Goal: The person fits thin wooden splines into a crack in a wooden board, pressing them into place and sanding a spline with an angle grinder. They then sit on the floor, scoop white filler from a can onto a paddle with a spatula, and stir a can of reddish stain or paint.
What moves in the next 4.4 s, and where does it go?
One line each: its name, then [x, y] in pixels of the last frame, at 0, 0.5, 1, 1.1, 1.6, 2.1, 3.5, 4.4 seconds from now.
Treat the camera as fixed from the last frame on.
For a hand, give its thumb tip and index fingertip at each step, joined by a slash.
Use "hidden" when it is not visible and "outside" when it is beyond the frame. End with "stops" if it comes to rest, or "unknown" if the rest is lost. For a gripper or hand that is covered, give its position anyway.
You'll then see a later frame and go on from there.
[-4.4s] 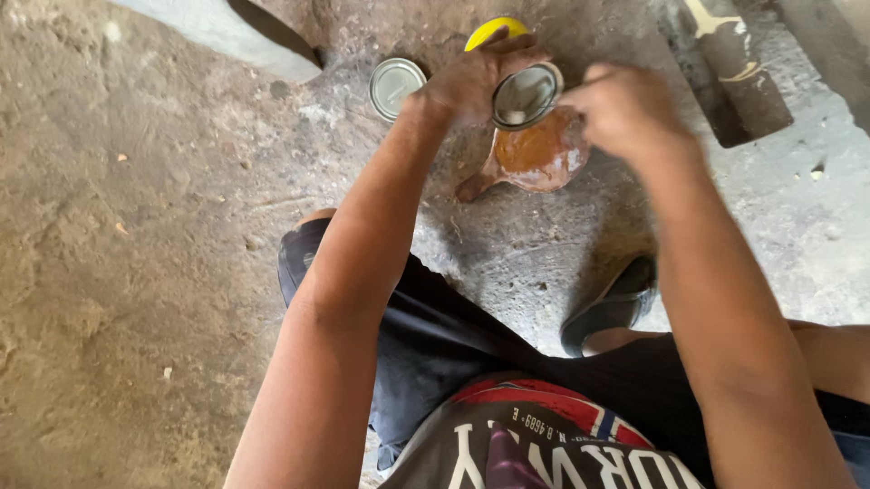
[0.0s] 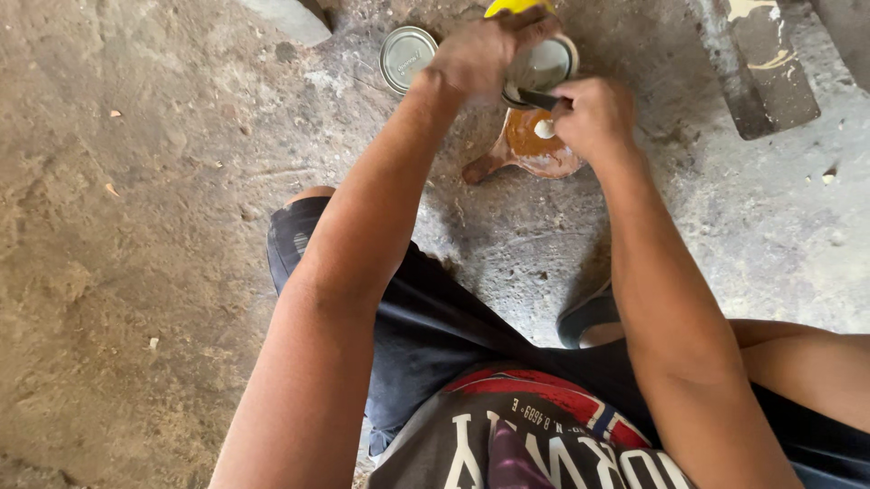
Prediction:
yellow can of white filler: [533, 54] [521, 43] [507, 31] [507, 31] [507, 31] [507, 31] [529, 43] [534, 48]
round metal lid of the yellow can: [409, 58] [409, 58] [409, 58] [409, 58] [439, 57] outside [400, 53] [400, 53]
narrow metal spatula: [538, 99] [582, 92] [572, 139] [573, 139] [623, 133] [630, 119] [592, 74] [569, 82]
right hand: [534, 72]/[513, 52] [576, 53]/[563, 31] [570, 115]/[551, 73] [571, 116]/[555, 78] [633, 135]/[622, 105] [689, 135]/[662, 111] [629, 74]/[599, 50] [553, 78]/[555, 74]

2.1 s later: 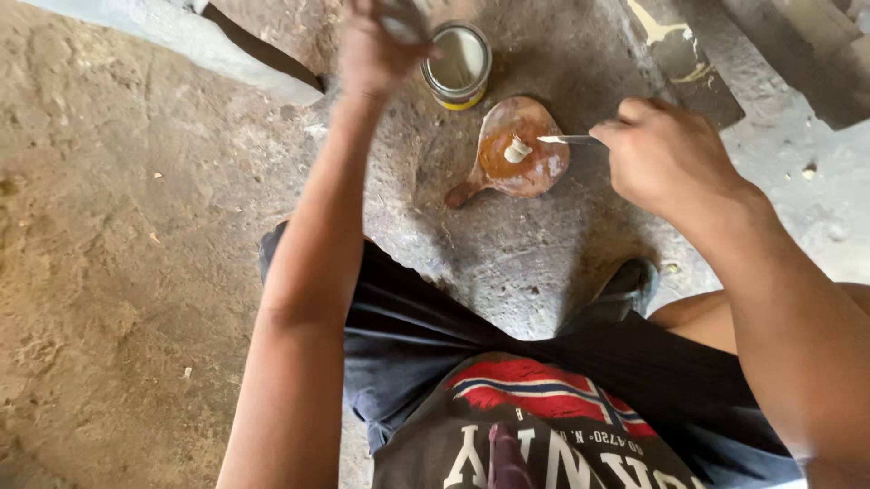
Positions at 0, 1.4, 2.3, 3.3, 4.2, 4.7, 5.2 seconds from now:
yellow can of white filler: [457, 65] [473, 86] [480, 89] [490, 86] [468, 76] [457, 70] [457, 70]
round metal lid of the yellow can: [402, 20] [367, 105] [367, 105] [367, 105] [367, 105] [380, 103] [383, 25]
narrow metal spatula: [571, 139] [527, 105] [510, 113] [495, 126] [515, 154] [535, 155] [601, 140]
left hand: [452, 38]/outside [482, 124]/[491, 22] [476, 124]/[532, 58] [507, 133]/[512, 27] unknown
right hand: [622, 147]/[599, 129] [557, 101]/[531, 84] [494, 111]/[498, 108] [474, 99]/[479, 95] [510, 138]/[493, 107] [537, 146]/[539, 139] [646, 165]/[617, 136]

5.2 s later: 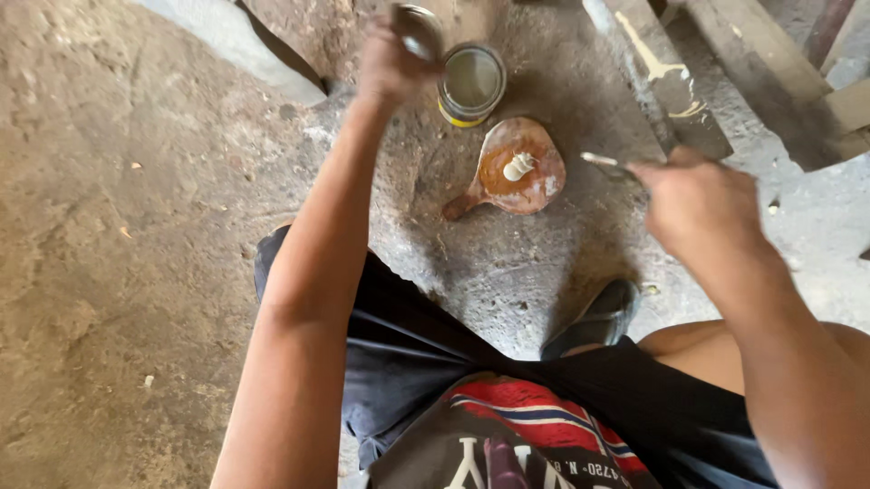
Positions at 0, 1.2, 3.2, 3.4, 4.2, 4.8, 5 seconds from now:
narrow metal spatula: [609, 163] [608, 160] [620, 132] [622, 136] [539, 171] [537, 175] [559, 136]
blue can of reddish paint: hidden hidden hidden [548, 34] [466, 133] [464, 126] [465, 122]
round metal lid of the blue can: hidden hidden hidden outside [455, 112] stops
left hand: [469, 65]/outside [528, 24]/outside unknown
right hand: [651, 190]/[624, 160] [655, 201]/[630, 168] [666, 151]/[642, 130] [651, 146]/[631, 125] [527, 149]/[519, 127] [523, 152]/[519, 113] [540, 106]/[543, 92]

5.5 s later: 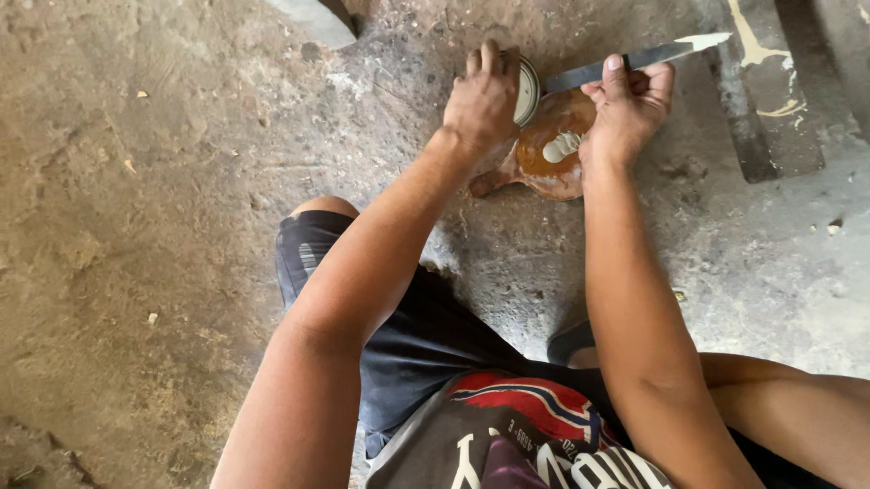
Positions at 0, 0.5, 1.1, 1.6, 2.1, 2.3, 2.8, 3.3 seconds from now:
narrow metal spatula: [628, 62] [597, 71] [665, 61] [593, 151] [602, 91] [564, 109] [563, 110] [563, 127]
blue can of reddish paint: [521, 101] [515, 100] [503, 86] [503, 86] [533, 95] [536, 95] [537, 100] [544, 90]
round metal lid of the blue can: [517, 88] [506, 87] [476, 30] [450, 91] [425, 91] stops
left hand: [531, 133]/[523, 15] [514, 105]/[529, 14] [526, 50]/[523, 3] [488, 126]/outside [552, 127]/outside [554, 143]/[593, 16] [555, 156]/[604, 41] [581, 137]/[595, 12]
right hand: outside outside/[584, 2] [630, 17]/outside [595, 126]/[577, 68] [622, 72]/[606, 60] [577, 94]/[562, 74] [558, 105]/[545, 73] [564, 85]/[552, 78]

